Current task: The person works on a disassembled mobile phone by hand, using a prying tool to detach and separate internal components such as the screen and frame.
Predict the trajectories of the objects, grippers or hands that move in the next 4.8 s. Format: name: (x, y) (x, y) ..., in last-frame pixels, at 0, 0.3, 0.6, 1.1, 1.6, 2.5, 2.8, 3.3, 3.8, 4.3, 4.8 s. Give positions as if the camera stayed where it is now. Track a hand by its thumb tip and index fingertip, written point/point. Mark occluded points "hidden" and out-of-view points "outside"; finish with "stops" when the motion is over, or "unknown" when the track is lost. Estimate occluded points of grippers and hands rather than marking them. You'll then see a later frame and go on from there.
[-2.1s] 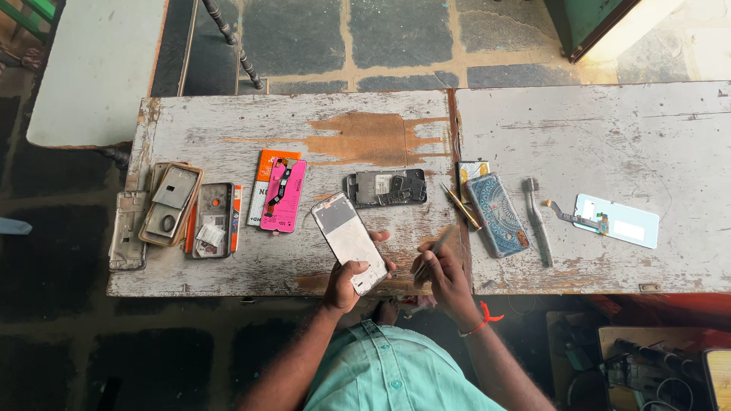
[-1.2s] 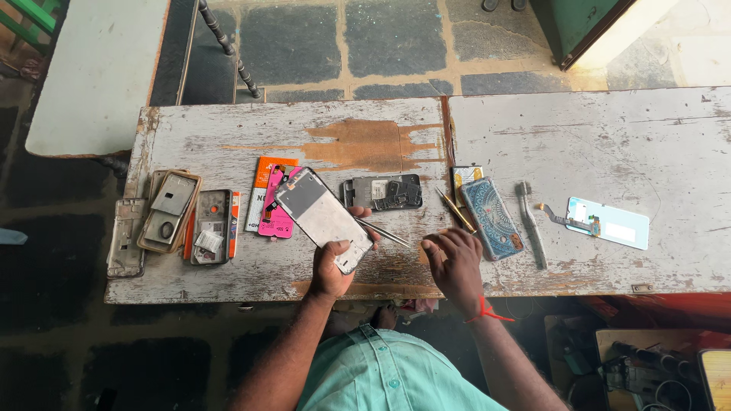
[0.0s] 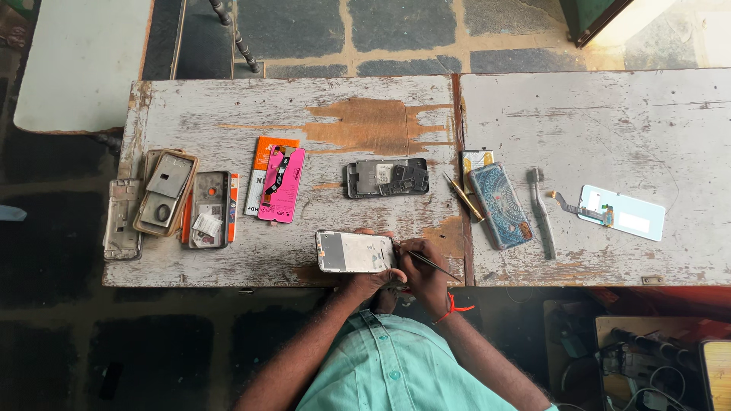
silver phone mid-frame: (356, 252) (353, 251) (351, 249) (349, 243) (347, 239) (352, 244) (345, 246) (350, 235) (353, 232) (346, 235) (358, 239)
metal tweezers (prying tool): (429, 263) (428, 261) (442, 255) (433, 262) (431, 258) (402, 254) (461, 234) (440, 241) (389, 252) (471, 225) (409, 253)
left hand: (398, 278)/(374, 232) (398, 277)/(375, 233) (393, 274)/(376, 235) (388, 262)/(377, 234) (380, 252)/(373, 233) (389, 267)/(382, 237) (380, 262)/(371, 231) (377, 254)/(377, 228) (380, 253)/(385, 237) (375, 252)/(375, 231) (387, 261)/(390, 243)
right hand: (403, 253)/(405, 249) (400, 251)/(402, 247) (411, 247)/(414, 242) (408, 258)/(406, 252) (405, 254)/(404, 250) (399, 257)/(397, 246) (444, 225)/(432, 235) (420, 242)/(411, 242) (401, 255)/(396, 239) (450, 225)/(438, 247) (405, 247)/(405, 242)

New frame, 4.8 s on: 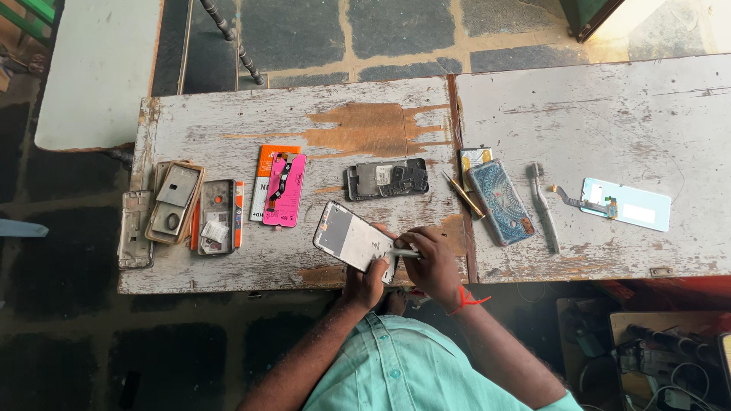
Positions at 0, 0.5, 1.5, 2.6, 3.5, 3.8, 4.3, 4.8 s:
metal tweezers (prying tool): (405, 252) (460, 266) (416, 292) (417, 258) (417, 272) (419, 276) (409, 281) (432, 245)
left hand: (385, 262)/(387, 244) (369, 244)/(373, 240) (363, 245)/(362, 244) stops
right hand: (401, 246)/(402, 242) (421, 253)/(419, 248) (395, 275)/(389, 265) (393, 257)/(397, 255) (389, 264)/(394, 258) (389, 265)/(392, 256) (384, 266)/(389, 260) (398, 247)/(400, 243)

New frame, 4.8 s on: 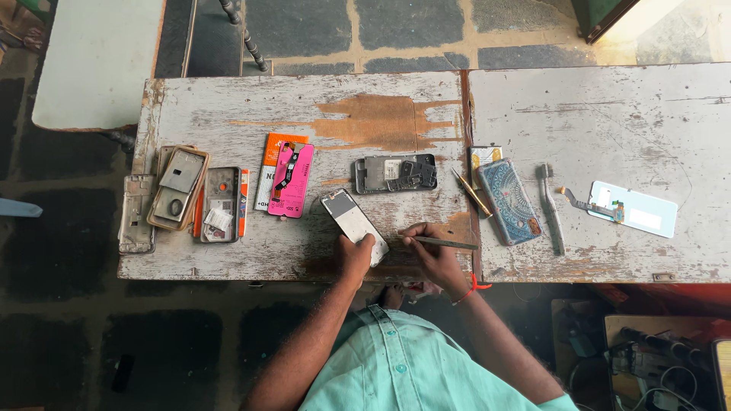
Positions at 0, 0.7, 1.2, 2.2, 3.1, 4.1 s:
metal tweezers (prying tool): (441, 242) (406, 211) (408, 218) (407, 214) (422, 274) (425, 283)
right hand: (407, 242)/(409, 238) (389, 236)/(394, 227) (393, 240)/(398, 228) (392, 240)/(398, 228) (396, 262)/(395, 252) (401, 264)/(405, 260)

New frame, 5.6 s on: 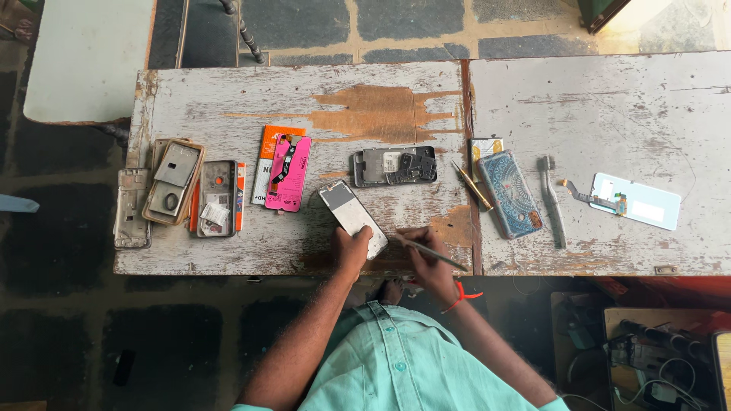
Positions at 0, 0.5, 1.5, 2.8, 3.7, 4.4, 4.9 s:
silver phone mid-frame: (353, 218) (353, 217) (351, 218) (351, 218) (345, 222) (375, 248) (362, 265)
metal tweezers (prying tool): (429, 251) (429, 215) (405, 205) (407, 209) (441, 216) (402, 222) (457, 216)
left hand: (369, 230)/(368, 233) (369, 230)/(369, 235) (367, 228)/(364, 228) (368, 228)/(364, 230) (364, 231)/(362, 229) (402, 282)/(384, 227) (402, 271)/(374, 230)
right hand: (406, 243)/(408, 234) (407, 242)/(408, 231) (389, 230)/(393, 221) (387, 231)/(393, 223) (416, 235)/(416, 227) (396, 237)/(405, 241) (445, 213)/(434, 219)

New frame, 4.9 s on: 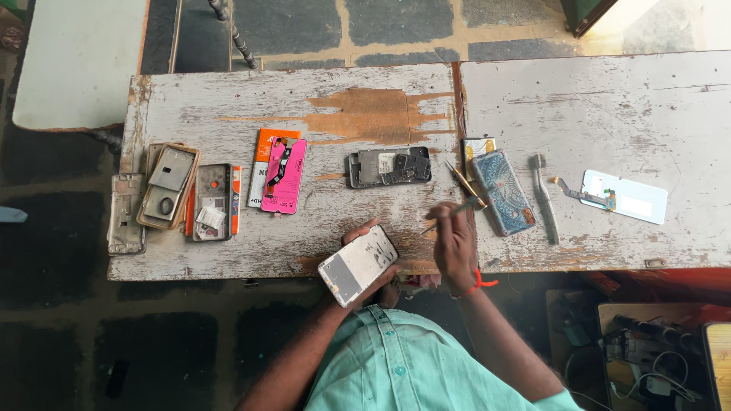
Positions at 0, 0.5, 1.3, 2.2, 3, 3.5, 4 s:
metal tweezers (prying tool): (451, 216) (430, 272) (429, 272) (425, 270) (416, 258) (416, 260) (454, 237)
left hand: (397, 270)/(369, 231) (397, 254)/(368, 220) (397, 255)/(370, 217) (397, 252)/(372, 220) (395, 254)/(374, 221) stops
right hand: (439, 213)/(428, 218) (411, 262)/(408, 251) (407, 262)/(411, 254) (403, 258)/(406, 250) (396, 252)/(401, 245) (392, 249)/(394, 241) (432, 233)/(429, 233)

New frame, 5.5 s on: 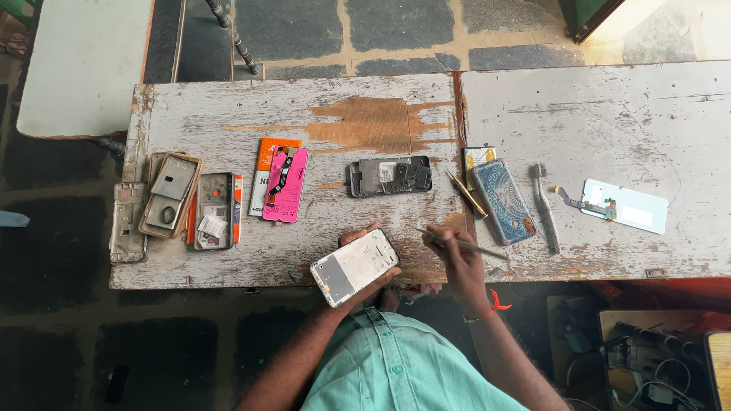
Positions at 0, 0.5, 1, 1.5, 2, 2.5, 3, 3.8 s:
silver phone mid-frame: (354, 267) (361, 274) (363, 270) (362, 271) (363, 273) (363, 271) (362, 271) (365, 284)
metal tweezers (prying tool): (463, 244) (444, 257) (425, 274) (421, 275) (422, 274) (421, 274) (422, 268) (406, 239)
left hand: (397, 273)/(369, 234) (401, 275)/(372, 237) (394, 276)/(370, 240) (395, 277)/(372, 239) (396, 275)/(372, 239) (397, 278)/(377, 239) (397, 274)/(381, 238) (402, 291)/(380, 250)
right hand: (444, 238)/(437, 234) (417, 252)/(422, 244) (400, 263)/(405, 254) (399, 261)/(403, 254) (400, 260)/(405, 253) (398, 260)/(402, 252) (398, 258)/(405, 250) (395, 247)/(397, 246)

